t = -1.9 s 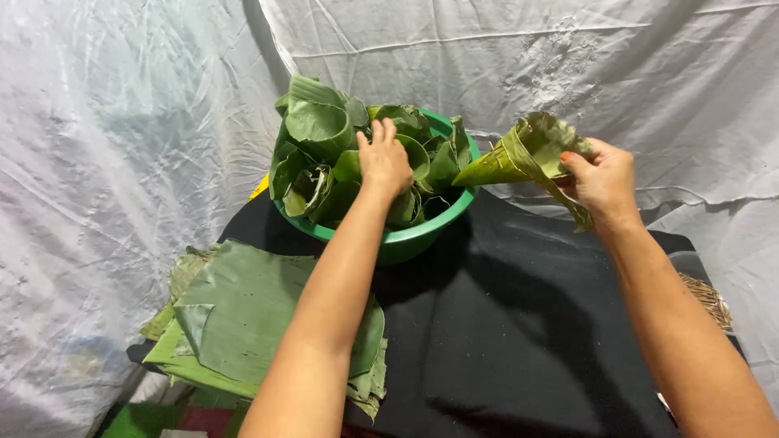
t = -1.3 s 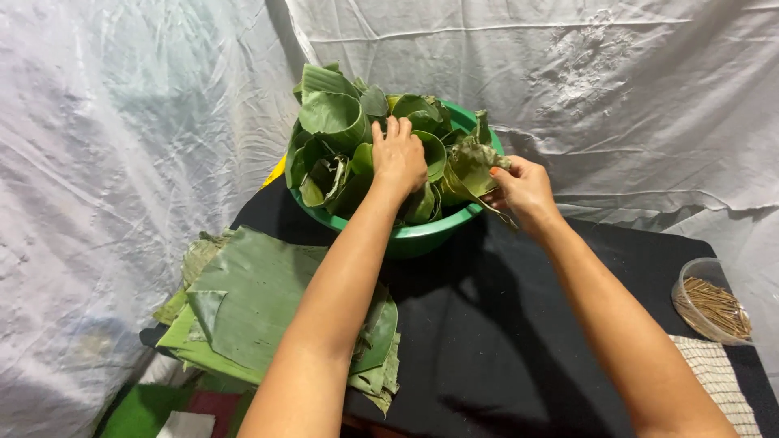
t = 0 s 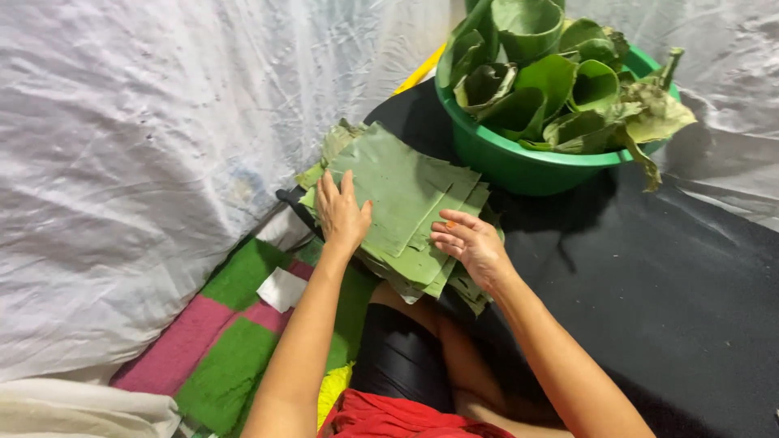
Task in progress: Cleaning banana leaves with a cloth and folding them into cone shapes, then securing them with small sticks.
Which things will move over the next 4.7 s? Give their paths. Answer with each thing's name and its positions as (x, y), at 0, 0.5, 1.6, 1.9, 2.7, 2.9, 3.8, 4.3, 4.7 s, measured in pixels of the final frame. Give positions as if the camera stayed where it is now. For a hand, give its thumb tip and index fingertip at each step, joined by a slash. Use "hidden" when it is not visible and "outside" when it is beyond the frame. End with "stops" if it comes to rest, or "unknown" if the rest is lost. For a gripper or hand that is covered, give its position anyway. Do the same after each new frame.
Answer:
square banana leaf piece: (392, 189) (381, 202) (712, 333) (731, 341) (725, 316) stops
white checkered cloth: outside outside outside outside outside (656, 329) (668, 310) (649, 268) (642, 278)
left hand: (370, 205)/(349, 174) (331, 195)/(326, 172) (579, 313)/(600, 290) (591, 320)/(608, 294) (569, 352)/(591, 339) (567, 355)/(596, 340) stops
right hand: (449, 225)/(444, 211) (430, 229)/(430, 209) (727, 384)/(759, 357) (748, 398)/(771, 367) outside (664, 371)/(637, 340) (689, 346)/(658, 327) (662, 293)/(635, 280) (662, 311)/(634, 293)

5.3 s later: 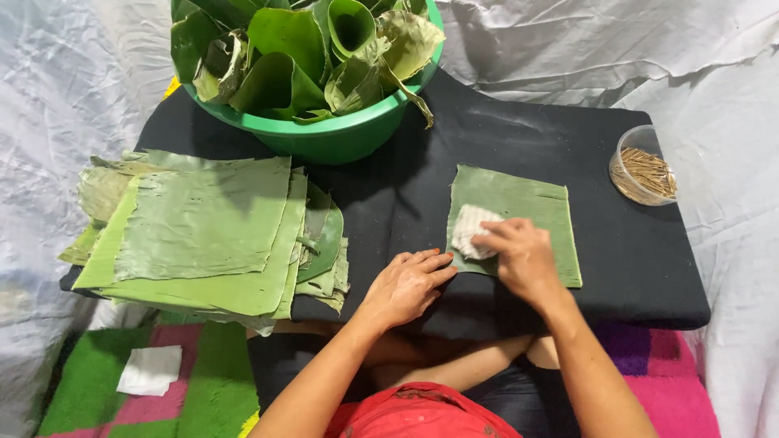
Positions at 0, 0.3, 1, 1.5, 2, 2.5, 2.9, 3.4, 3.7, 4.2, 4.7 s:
square banana leaf piece: (514, 217) (514, 217) (514, 217) (514, 217) (514, 217) (496, 226) (522, 234) (495, 236) (491, 238) (485, 237) (483, 236)
white checkered cloth: (476, 231) (513, 235) (531, 238) (506, 187) (583, 202) (609, 222) (596, 211) (585, 202) (512, 183) (521, 197) (505, 221)
left hand: (436, 294)/(455, 269) (436, 294)/(455, 268) (435, 295)/(455, 271) (435, 294)/(454, 271) (451, 275)/(460, 261) (458, 234)/(465, 229) (447, 218)/(441, 170) (434, 228)/(440, 221) stops
right hand: (508, 247)/(473, 243) (542, 256)/(509, 251) (556, 264)/(525, 251) (522, 212)/(498, 201) (589, 232)/(573, 210) (565, 279)/(546, 261) (589, 204)/(595, 206) (591, 233)/(587, 205) (536, 210)/(517, 191) (539, 217)/(519, 211) (531, 245)/(506, 241)

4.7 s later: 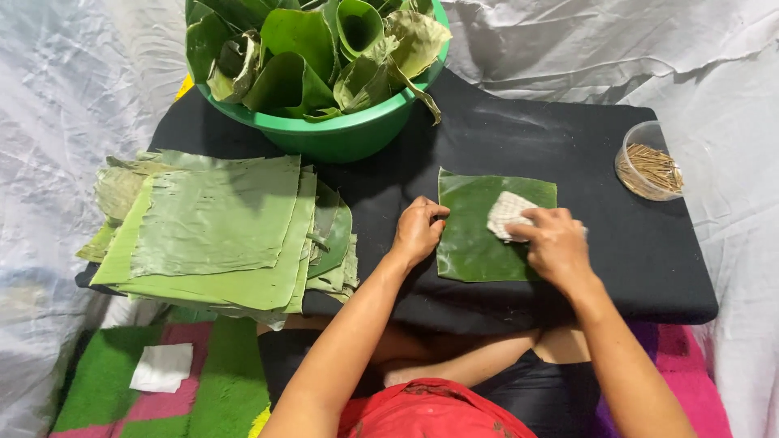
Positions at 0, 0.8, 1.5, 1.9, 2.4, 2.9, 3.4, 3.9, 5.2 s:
square banana leaf piece: (489, 229) (496, 228) (497, 232) (491, 231) (491, 240) (497, 239) (503, 239) (519, 229) (508, 231)
white checkered cloth: (511, 215) (551, 233) (536, 203) (510, 189) (499, 215) (499, 215) (499, 215) (498, 212) (462, 226)
left hand: (441, 225)/(448, 214) (441, 225)/(448, 214) (442, 226)/(449, 215) (442, 226)/(449, 215) (443, 226)/(450, 215) (443, 228)/(451, 216) (444, 229)/(452, 218) (530, 261)/(523, 218) (461, 266)/(483, 248)
right hand: (537, 239)/(511, 235) (580, 257)/(552, 249) (555, 230)/(534, 219) (524, 214)/(505, 205) (527, 196)/(520, 183) (555, 193)/(567, 169) (556, 205)/(581, 165) (557, 210)/(554, 181) (556, 211)/(555, 184)

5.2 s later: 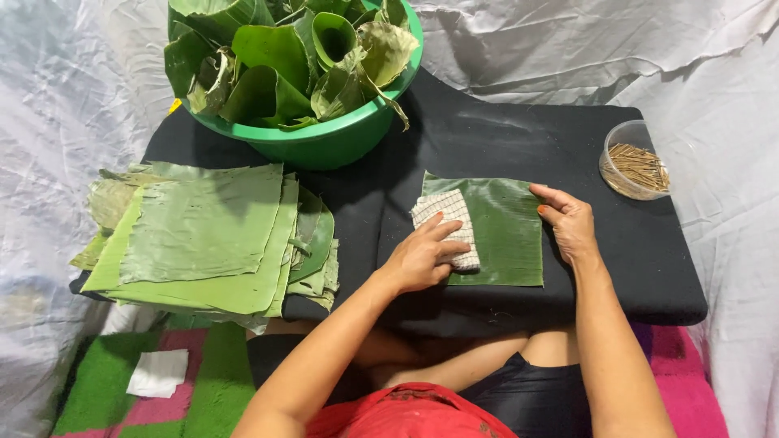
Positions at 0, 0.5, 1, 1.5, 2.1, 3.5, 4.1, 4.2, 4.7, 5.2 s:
square banana leaf piece: (489, 231) (498, 229) (482, 235) (496, 234) (498, 217) (491, 230) (476, 226) (477, 226) (474, 225) (456, 224)
white checkered cloth: (446, 227) (476, 223) (499, 213) (473, 214) (419, 195) (456, 205) (422, 218) (425, 214) (481, 225) (482, 223)
left hand: (442, 267)/(463, 249) (470, 262)/(494, 247) (496, 253)/(520, 237) (470, 253)/(492, 237) (416, 223)/(440, 212) (459, 230)/(474, 226) (418, 241)/(435, 243) (425, 236)/(442, 236) (453, 265)/(458, 205) (437, 265)/(428, 226)
right hand: (534, 210)/(531, 183) (534, 209)/(531, 183) (534, 211)/(530, 185) (533, 212)/(529, 186) (554, 190)/(555, 171) (535, 239)/(536, 243) (534, 239)/(536, 243) (533, 239)/(536, 243) (541, 238)/(543, 240) (491, 248)/(487, 225)

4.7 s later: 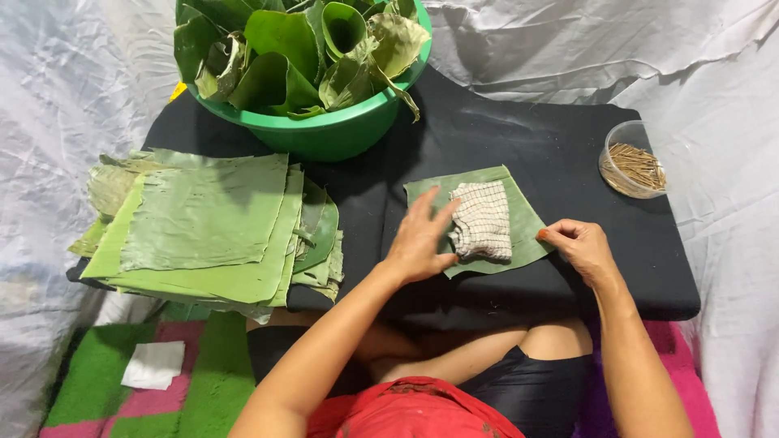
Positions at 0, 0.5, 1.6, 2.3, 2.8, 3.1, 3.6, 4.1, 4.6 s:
square banana leaf piece: (472, 221) (455, 220) (464, 234) (478, 227) (472, 203) (457, 220) (469, 250) (479, 254) (476, 258)
white checkered cloth: (481, 220) (481, 219) (600, 232) stops
left hand: (452, 259)/(458, 200) (436, 260)/(427, 221) (409, 222)/(406, 213) (426, 226)/(406, 190) (424, 215)/(396, 184) (408, 205)/(414, 191) (437, 236)/(431, 196) (434, 221)/(434, 209) (433, 228)/(458, 200)
right hand: (539, 234)/(540, 237) (489, 244)/(485, 221) (516, 218)/(516, 207) (533, 202)/(538, 200) (524, 224)/(529, 223) (506, 231)/(515, 219) (511, 224)/(517, 217) (520, 220)/(527, 212) (496, 217)/(481, 227)

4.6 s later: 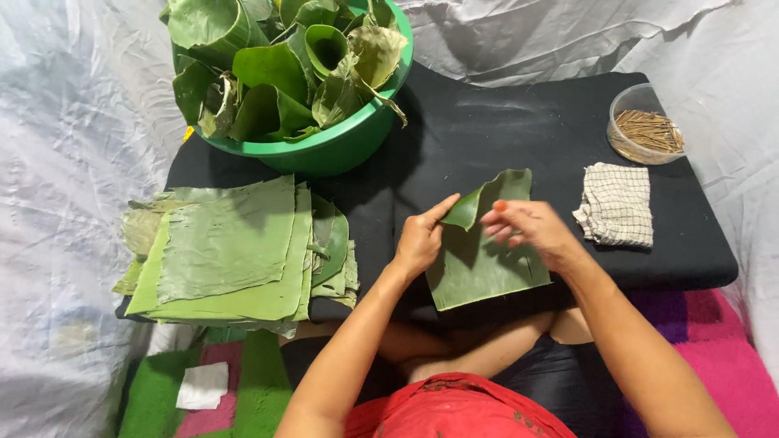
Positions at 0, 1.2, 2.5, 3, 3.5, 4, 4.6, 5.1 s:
square banana leaf piece: (484, 249) (488, 243) (519, 222) (532, 226) (518, 226) (532, 232) (488, 180) (496, 163)
left hand: (438, 226)/(458, 195) (444, 219)/(446, 205) (446, 230)/(455, 212) (451, 238)/(455, 211) (472, 240)/(481, 224) (482, 246)/(495, 217) (468, 219)/(458, 190) (478, 231)/(476, 184)
right hand: (499, 206)/(486, 218) (519, 213)/(508, 225) (526, 230)/(526, 202) (533, 221)/(520, 203) (523, 223)/(509, 189) (520, 223)/(513, 217) (558, 185)/(570, 171) (485, 212)/(497, 184)

